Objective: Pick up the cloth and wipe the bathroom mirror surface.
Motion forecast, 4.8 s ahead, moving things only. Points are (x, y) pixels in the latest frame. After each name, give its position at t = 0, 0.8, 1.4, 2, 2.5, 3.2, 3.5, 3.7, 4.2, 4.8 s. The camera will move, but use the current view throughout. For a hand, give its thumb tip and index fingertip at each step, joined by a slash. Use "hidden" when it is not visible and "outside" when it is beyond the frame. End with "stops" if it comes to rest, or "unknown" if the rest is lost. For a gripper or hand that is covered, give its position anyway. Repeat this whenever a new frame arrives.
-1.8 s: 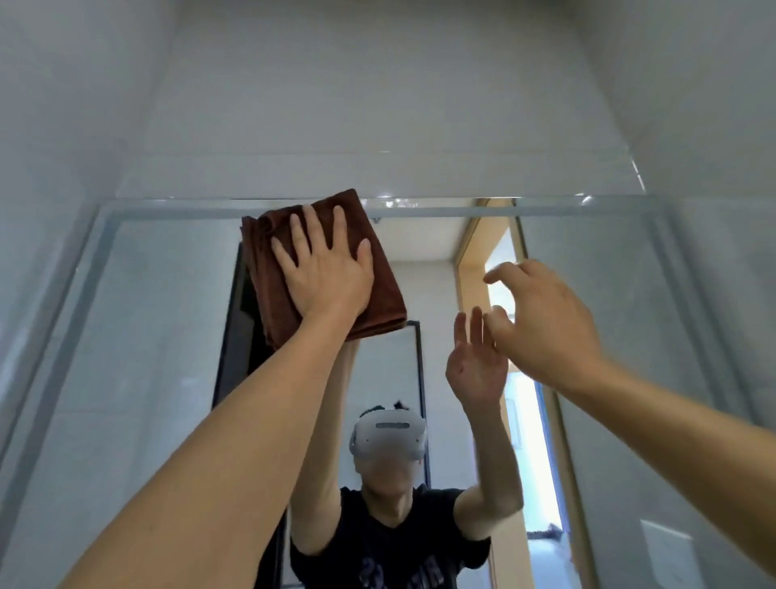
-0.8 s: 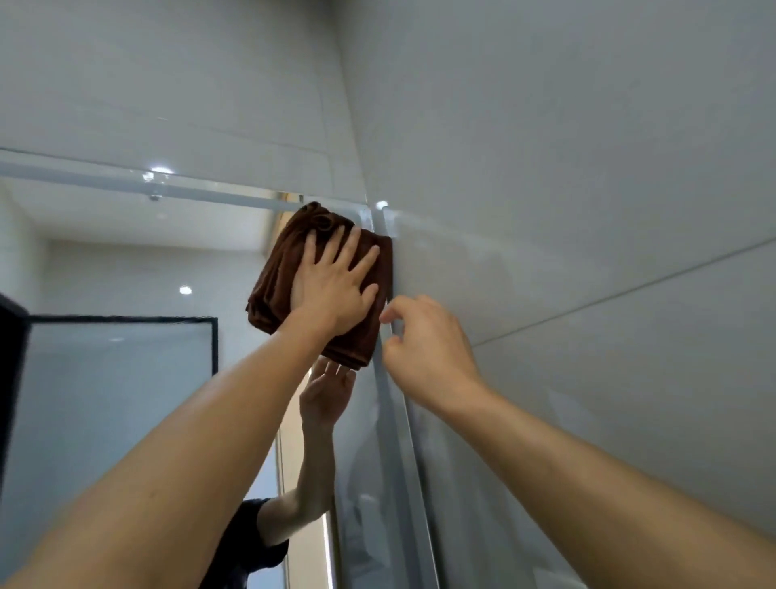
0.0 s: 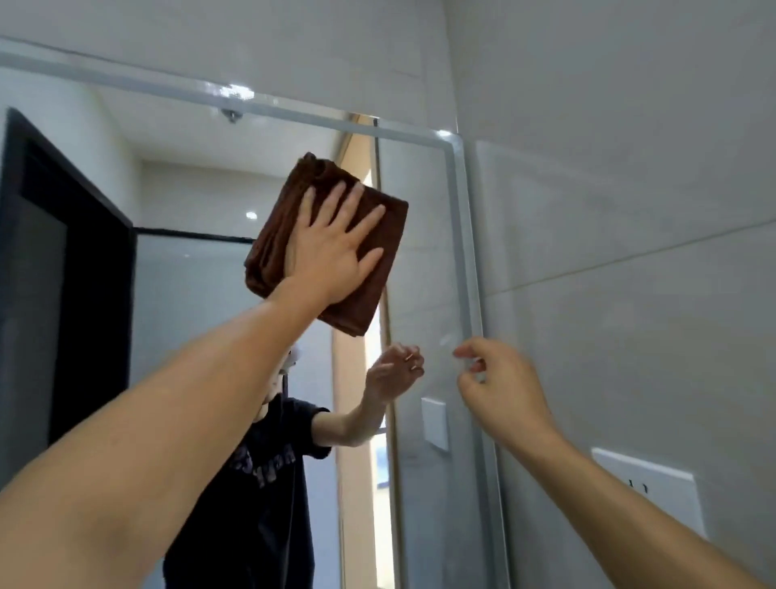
folded brown cloth: (327, 243) (407, 484) outside (319, 384) outside (134, 540) outside outside outside outside
left hand: (378, 249)/(376, 209) (432, 516)/(463, 480) outside (357, 409)/(364, 355) outside (193, 539)/(196, 467) outside outside/(132, 573) (60, 459)/(13, 404) outside
right hand: (467, 368)/(453, 347) (505, 485)/(486, 472) (500, 564)/(480, 552) (441, 530)/(419, 516) (394, 563)/(375, 555) (283, 560)/(264, 561) outside outside outside outside

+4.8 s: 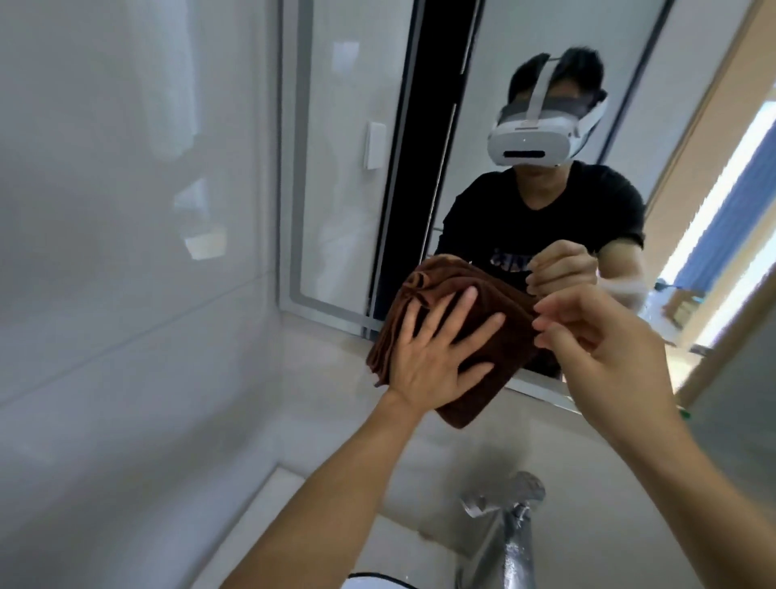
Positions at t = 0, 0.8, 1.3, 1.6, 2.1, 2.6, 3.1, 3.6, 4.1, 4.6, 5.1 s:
folded brown cloth: (455, 340) (574, 316) (354, 162) (483, 119) (567, 120) outside outside outside outside outside hidden
left hand: (487, 354)/(489, 305) (616, 328)/(618, 268) (381, 139)/(349, 84) (527, 71)/(476, 20) (613, 138)/(669, 55) outside outside outside outside outside unknown
right hand: (550, 327)/(538, 314) (654, 323)/(646, 303) (623, 288)/(617, 258) (719, 242)/(729, 212) outside outside outside outside unknown

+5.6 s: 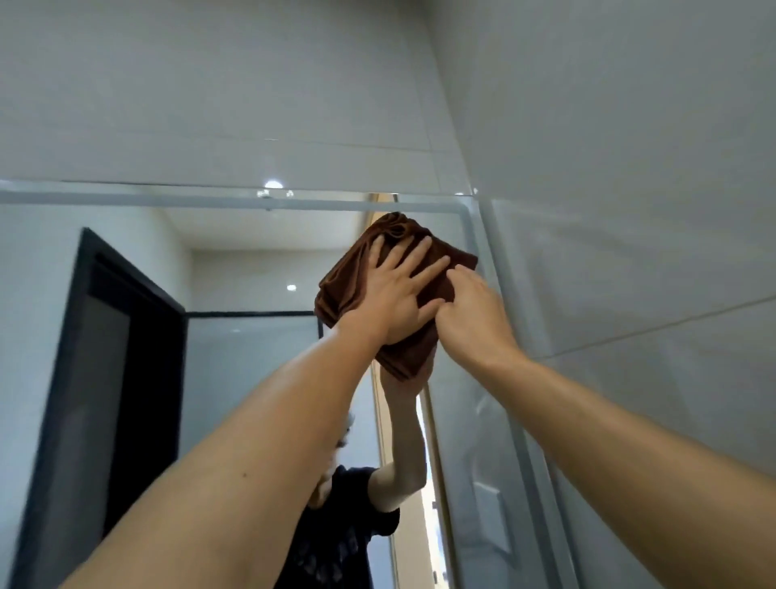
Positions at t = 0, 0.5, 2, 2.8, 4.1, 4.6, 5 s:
folded brown cloth: (395, 293) (38, 267) (466, 390) (52, 531) outside outside outside
left hand: (441, 296)/(444, 257) (95, 254)/(95, 209) (511, 385)/(489, 335) (120, 517)/(119, 443) outside/(511, 563) outside outside
right hand: (450, 298)/(441, 266) (165, 322)/(161, 274) (522, 394)/(498, 395) (262, 459)/(241, 474) outside outside outside

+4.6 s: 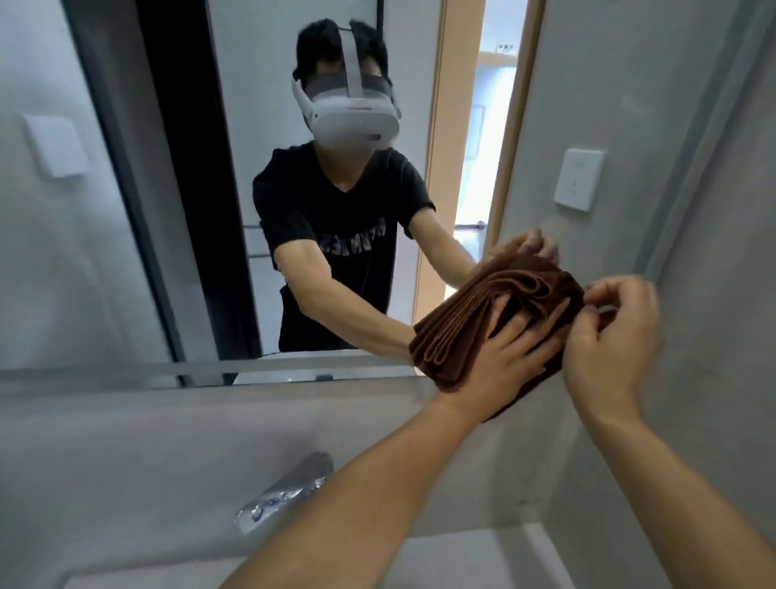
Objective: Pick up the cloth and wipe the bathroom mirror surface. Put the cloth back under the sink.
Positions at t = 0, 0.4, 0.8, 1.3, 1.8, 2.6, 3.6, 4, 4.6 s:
folded brown cloth: (500, 334) (231, 354) outside outside outside (338, 427) outside hidden hidden
left hand: (540, 347)/(556, 319) (292, 376)/(302, 335) (18, 346)/outside (25, 169)/outside outside (308, 255)/(275, 280) (19, 444)/(3, 453) outside outside
right hand: (594, 314)/(588, 298) (352, 310)/(336, 298) (114, 296)/(83, 284) (72, 232)/(57, 187) (3, 129)/(18, 155) (376, 269)/(384, 281) (262, 427)/(260, 408) outside outside

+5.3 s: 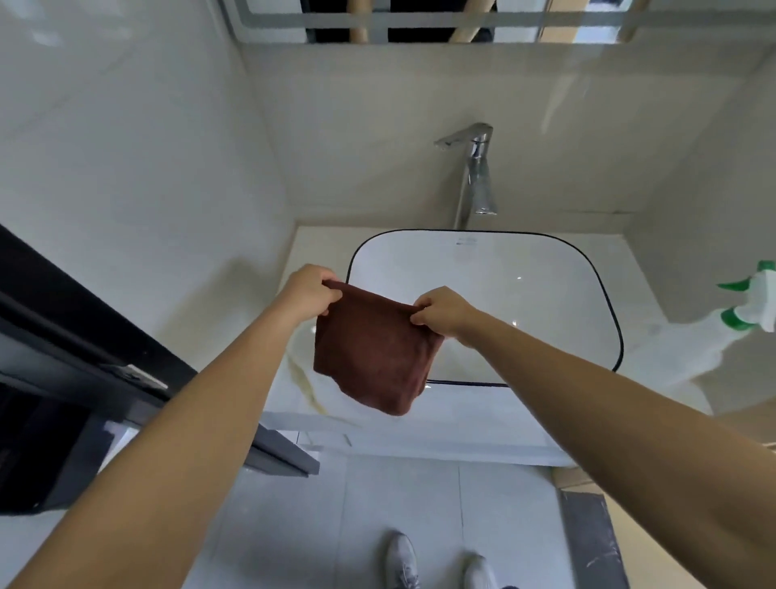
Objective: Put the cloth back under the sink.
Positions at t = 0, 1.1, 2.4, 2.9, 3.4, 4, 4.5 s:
folded brown cloth: (376, 346) (348, 332) stops
white spray bottle with green trigger: (691, 344) (691, 344) outside outside outside outside outside
left hand: (334, 295)/(340, 296) (693, 248)/(677, 271) outside outside unknown
right hand: (418, 320)/(412, 324) outside outside outside outside outside outside

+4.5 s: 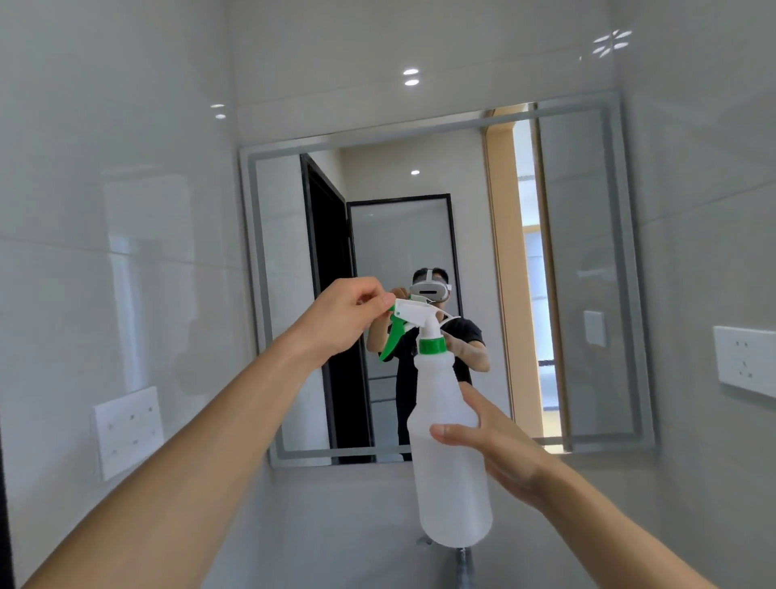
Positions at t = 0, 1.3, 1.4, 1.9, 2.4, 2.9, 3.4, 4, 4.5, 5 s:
white spray bottle with green trigger: (445, 434) (421, 460) (402, 474) outside outside hidden outside outside outside outside
left hand: (388, 294)/(381, 318) (441, 540)/(408, 477) (431, 550)/(386, 481) outside unknown
right hand: (430, 432)/(430, 389) (399, 478)/(418, 437) (380, 492)/(400, 450) outside unknown

